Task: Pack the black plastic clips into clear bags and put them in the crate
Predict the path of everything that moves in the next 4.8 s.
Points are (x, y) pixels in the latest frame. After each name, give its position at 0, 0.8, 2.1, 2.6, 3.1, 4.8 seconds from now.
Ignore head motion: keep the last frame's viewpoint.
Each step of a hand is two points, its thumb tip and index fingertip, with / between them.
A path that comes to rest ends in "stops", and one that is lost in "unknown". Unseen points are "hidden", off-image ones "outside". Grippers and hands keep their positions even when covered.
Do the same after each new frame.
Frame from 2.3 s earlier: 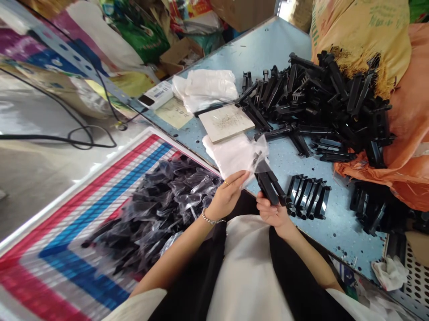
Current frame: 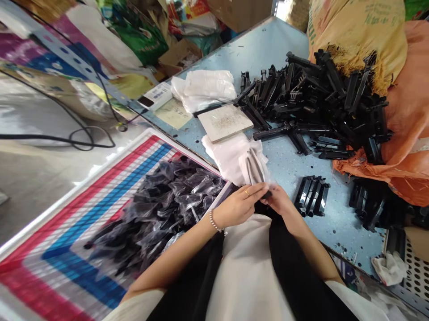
black plastic clip: (305, 194) (286, 193) (234, 198) (192, 183) hidden hidden
black plastic clip: (319, 198) (319, 198) (319, 198) (319, 198) (291, 186) (255, 178)
clear plastic bag: hidden hidden (217, 186) (198, 185) hidden hidden
clear plastic bag: hidden hidden hidden hidden (245, 162) (253, 167)
left hand: (258, 201)/(272, 188) (219, 178)/(218, 178) (226, 207)/(231, 195) (201, 185)/(199, 186) (248, 164)/(243, 166) (254, 207)/(273, 196)
right hand: (258, 189)/(259, 192) (299, 183)/(290, 179) (268, 205)/(263, 197) (320, 207)/(324, 209) (290, 197)/(289, 198) (255, 193)/(253, 191)

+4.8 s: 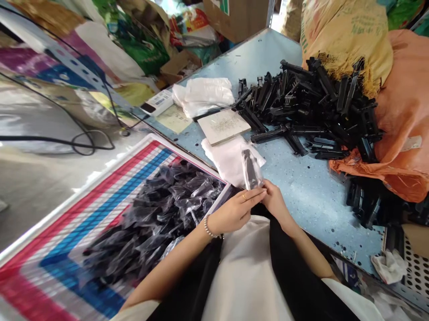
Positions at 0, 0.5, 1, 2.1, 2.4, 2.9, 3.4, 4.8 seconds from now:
black plastic clip: hidden (296, 140) (280, 169) (293, 170) (301, 179) (304, 167) (304, 163) (330, 196)
clear plastic bag: (251, 167) (109, 243) hidden hidden hidden hidden hidden hidden
left hand: (252, 205)/(270, 193) (158, 231)/(161, 230) (262, 178)/(262, 172) (302, 165)/(286, 164) (311, 172)/(295, 171) (311, 176)/(291, 169) (302, 168)/(289, 164) (295, 165)/(285, 163)
right hand: (253, 192)/(251, 191) (296, 146)/(299, 142) (288, 174)/(284, 178) (292, 188)/(291, 198) (294, 200)/(296, 201) (302, 192)/(296, 204) (300, 189)/(295, 202) (285, 194)/(288, 196)

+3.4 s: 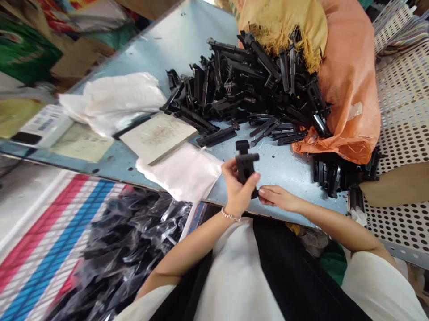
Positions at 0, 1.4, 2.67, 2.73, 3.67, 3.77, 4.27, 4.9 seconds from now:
black plastic clip: (246, 168) (274, 202) stops
black plastic clip: hidden (246, 177) (258, 196) stops
black plastic clip: hidden hidden (238, 180) (232, 179) (257, 195) stops
black plastic clip: hidden hidden hidden (277, 131) (272, 166) (271, 171) (245, 179) (244, 184)
left hand: (255, 167)/(245, 164) (250, 164)/(244, 162) (242, 166)/(249, 171) (238, 162)/(245, 166) (239, 160)/(242, 156) (244, 158)/(261, 165) (253, 172)/(252, 175) (242, 174)/(239, 165)
right hand: (260, 189)/(261, 202) (248, 197)/(254, 196) (249, 161)/(251, 163) (246, 171)/(249, 173) unknown

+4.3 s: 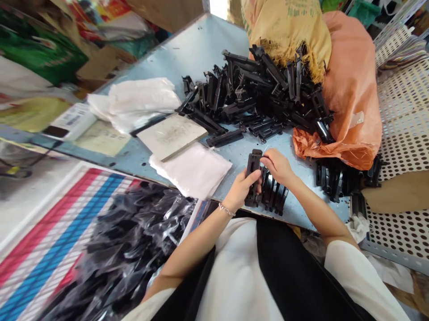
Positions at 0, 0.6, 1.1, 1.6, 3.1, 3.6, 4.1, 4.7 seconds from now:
black plastic clip: (253, 177) (250, 184) (225, 188) stops
black plastic clip: (268, 131) (263, 132) (259, 170) (248, 172) (248, 179) (243, 178) (240, 191) (227, 186)
left hand: (260, 171)/(258, 175) (247, 175)/(245, 166) (257, 168)/(264, 161) (251, 169)/(256, 171) (250, 174)/(253, 178) (246, 169)/(245, 174) (225, 183)/(226, 189) (202, 173)/(202, 175)
right hand: (262, 161)/(262, 165) (263, 140)/(257, 134) (264, 154)/(257, 152) (258, 154)/(260, 158) (250, 205)/(255, 203) (293, 188)/(295, 185) (258, 189)/(253, 181) (234, 196)/(231, 205)

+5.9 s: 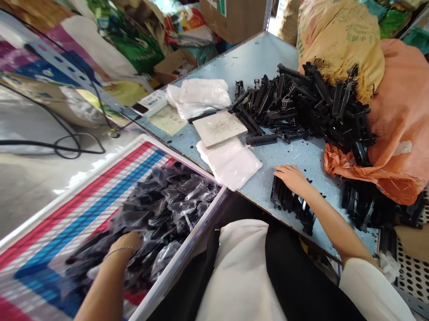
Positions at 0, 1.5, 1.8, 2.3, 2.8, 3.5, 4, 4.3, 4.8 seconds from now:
black plastic clip: (298, 205) (298, 205) (298, 205) (298, 205) (298, 205) (298, 205) (298, 205) (298, 205) (277, 187)
black plastic clip: (287, 196) (287, 196) (287, 196) (271, 177) (255, 182) (256, 187) (254, 177) (146, 198) hidden
black plastic clip: (277, 189) (245, 171) (154, 198) hidden hidden hidden hidden hidden hidden
clear plastic bag: hidden (247, 165) (122, 201) hidden hidden hidden hidden hidden hidden
clear plastic bag: hidden hidden hidden (237, 161) (234, 169) (236, 164) (252, 170) (116, 194) hidden
left hand: (155, 223)/(144, 230) (252, 204)/(264, 192) (158, 202)/(158, 204) (243, 175)/(242, 177) (235, 165)/(235, 165) (225, 172)/(235, 161) (257, 207)/(269, 194) (155, 197)/(152, 197) (239, 177)/(236, 178)
right hand: (283, 176)/(274, 176) (247, 191)/(245, 192) (291, 183)/(278, 177) (283, 181)/(279, 176) (257, 193)/(255, 195) (258, 196)/(255, 197) (256, 196)/(255, 194) (304, 188)/(290, 183) (291, 185)/(283, 179)

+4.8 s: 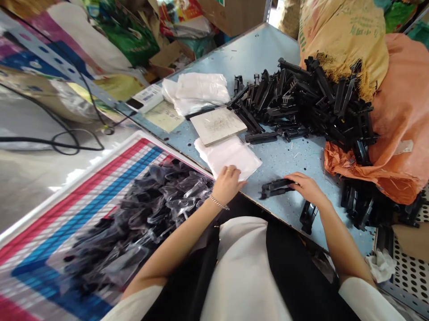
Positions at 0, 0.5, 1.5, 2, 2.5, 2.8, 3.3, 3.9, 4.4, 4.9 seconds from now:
black plastic clip: (309, 216) (309, 216) (309, 216) (309, 216) (305, 214) (282, 190) (263, 180) (258, 174) (248, 180) (120, 203)
black plastic clip: (278, 187) (265, 176) (264, 179) (237, 178) hidden hidden hidden hidden hidden hidden
clear plastic bag: (237, 162) (235, 165) (246, 163) (235, 170) (73, 251) hidden hidden hidden hidden hidden
clear plastic bag: hidden hidden hidden hidden hidden (237, 161) (236, 164) (236, 162) (249, 169) (90, 223)
left hand: (239, 177)/(236, 177) (239, 167)/(234, 166) (235, 186)/(245, 173) (244, 207)/(252, 197) (138, 196)/(129, 200) (242, 178)/(240, 177) (239, 165)/(237, 166) (227, 172)/(237, 162) (258, 208)/(271, 195) (146, 195)/(141, 200)
right hand: (291, 184)/(283, 178) (268, 192)/(268, 196) (262, 188)/(255, 191) (250, 202)/(245, 196) (314, 201)/(301, 196) (293, 193)/(289, 192) (265, 192)/(263, 195) (260, 181)/(254, 187) (252, 195)/(252, 197) (271, 154)/(265, 147)

